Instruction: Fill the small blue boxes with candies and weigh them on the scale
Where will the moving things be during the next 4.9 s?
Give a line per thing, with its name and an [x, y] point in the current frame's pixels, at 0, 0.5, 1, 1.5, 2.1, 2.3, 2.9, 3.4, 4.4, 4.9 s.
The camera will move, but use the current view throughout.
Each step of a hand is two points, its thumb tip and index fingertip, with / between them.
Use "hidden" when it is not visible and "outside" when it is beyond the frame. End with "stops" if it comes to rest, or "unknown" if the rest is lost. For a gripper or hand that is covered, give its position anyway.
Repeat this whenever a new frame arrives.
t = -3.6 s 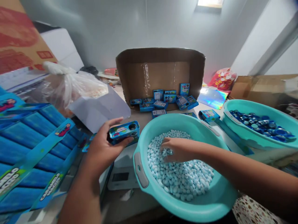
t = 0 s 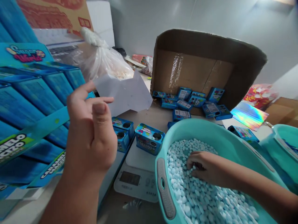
small blue candy box: [149, 139] [149, 139] [149, 139] [149, 139] [149, 139] [149, 139] [149, 139] [135, 143] [108, 147] [108, 147]
left hand: [102, 107]/[92, 83] [115, 105]/[109, 93] [119, 105]/[117, 95] [110, 108]/[106, 88] [113, 105]/[108, 91] [121, 108]/[120, 98] [140, 117]/[141, 105] [151, 138]/[142, 135] unknown
right hand: [194, 173]/[190, 172] [194, 174]/[192, 174] [191, 167]/[195, 172] [162, 136]/[159, 135] [184, 155]/[178, 148] [189, 195]/[181, 183] [194, 195]/[182, 183] [192, 198]/[178, 180] unknown

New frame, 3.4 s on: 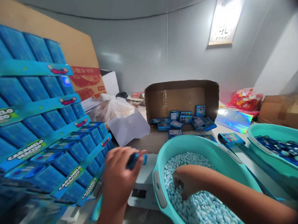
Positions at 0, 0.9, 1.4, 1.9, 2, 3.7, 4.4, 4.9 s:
small blue candy box: [136, 161] [125, 170] stops
small blue candy box: [175, 133] [175, 133] [172, 130] [167, 133] [172, 135] hidden hidden [183, 156]

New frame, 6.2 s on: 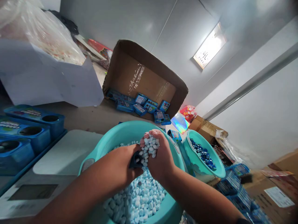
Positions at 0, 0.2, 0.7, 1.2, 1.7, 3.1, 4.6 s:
small blue candy box: [136, 160] [134, 159] [133, 156] [133, 157] [133, 160] [139, 164] [133, 135]
handful of pale blue candies: [149, 148] [148, 147] [143, 152] [142, 150] [142, 154] hidden hidden
left hand: [140, 168]/[148, 155] [141, 167]/[146, 156] [146, 163]/[148, 152] [143, 160]/[143, 146] [144, 160]/[140, 157] [132, 163]/[132, 153] [132, 140]/[126, 124]
right hand: [153, 134]/[153, 136] [154, 131]/[153, 136] [153, 132]/[148, 143] [148, 138]/[139, 132] [150, 135]/[143, 126] [152, 155]/[148, 155] [105, 213]/[105, 177]

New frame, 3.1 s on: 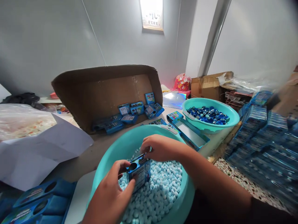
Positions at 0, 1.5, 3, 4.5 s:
small blue candy box: [139, 171] [113, 157] [121, 161] [130, 171]
left hand: [131, 175]/[130, 166] [113, 162]/[101, 152] [120, 163]/[113, 153] [133, 171]/[131, 154]
right hand: [148, 156]/[143, 159] outside/[121, 196] [129, 182]/[128, 201] [130, 133]/[126, 139]

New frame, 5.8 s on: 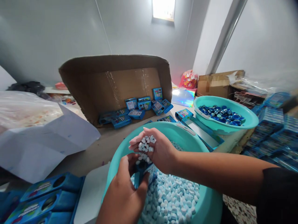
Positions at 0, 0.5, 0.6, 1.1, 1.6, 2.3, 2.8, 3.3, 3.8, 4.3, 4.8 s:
small blue candy box: [144, 172] [145, 173] [145, 172] [147, 171] [146, 175] [145, 175] [145, 178] [146, 174] [146, 168] [147, 172] [136, 165]
handful of pale blue candies: [146, 147] [143, 159] [144, 161] hidden hidden hidden hidden hidden hidden hidden hidden
left hand: [146, 168]/[139, 156] [146, 167]/[136, 157] [146, 167]/[137, 158] [143, 170]/[140, 164] [145, 169]/[135, 161] [147, 167]/[141, 152] [147, 168]/[143, 161] [143, 167]/[140, 154] [145, 167]/[135, 151] [147, 168]/[132, 149] [133, 171]/[122, 164]
right hand: [143, 130]/[137, 140] [140, 129]/[136, 146] [140, 129]/[132, 144] [135, 134]/[135, 143] [134, 146]/[132, 147] [151, 161]/[147, 169] [145, 167]/[138, 166] [140, 168]/[141, 162] [156, 149]/[162, 150] [143, 167]/[142, 155] unknown

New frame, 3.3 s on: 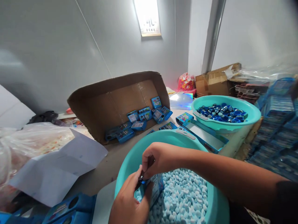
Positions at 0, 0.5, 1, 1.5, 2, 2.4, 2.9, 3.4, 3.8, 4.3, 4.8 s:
small blue candy box: [151, 185] [150, 178] [150, 182] [140, 175] [140, 179] [116, 170] [95, 200] [107, 204] stops
left hand: [148, 179]/[144, 166] [149, 178]/[139, 163] [151, 179]/[136, 161] [138, 184]/[128, 178] [138, 180]/[126, 199] [105, 184]/[81, 205] [87, 202]/[70, 217] [70, 200]/outside [74, 200]/outside [80, 197]/[75, 213] [75, 196]/[76, 206]
right hand: [144, 180]/[144, 173] [159, 158]/[164, 159] [147, 178]/[146, 167] unknown

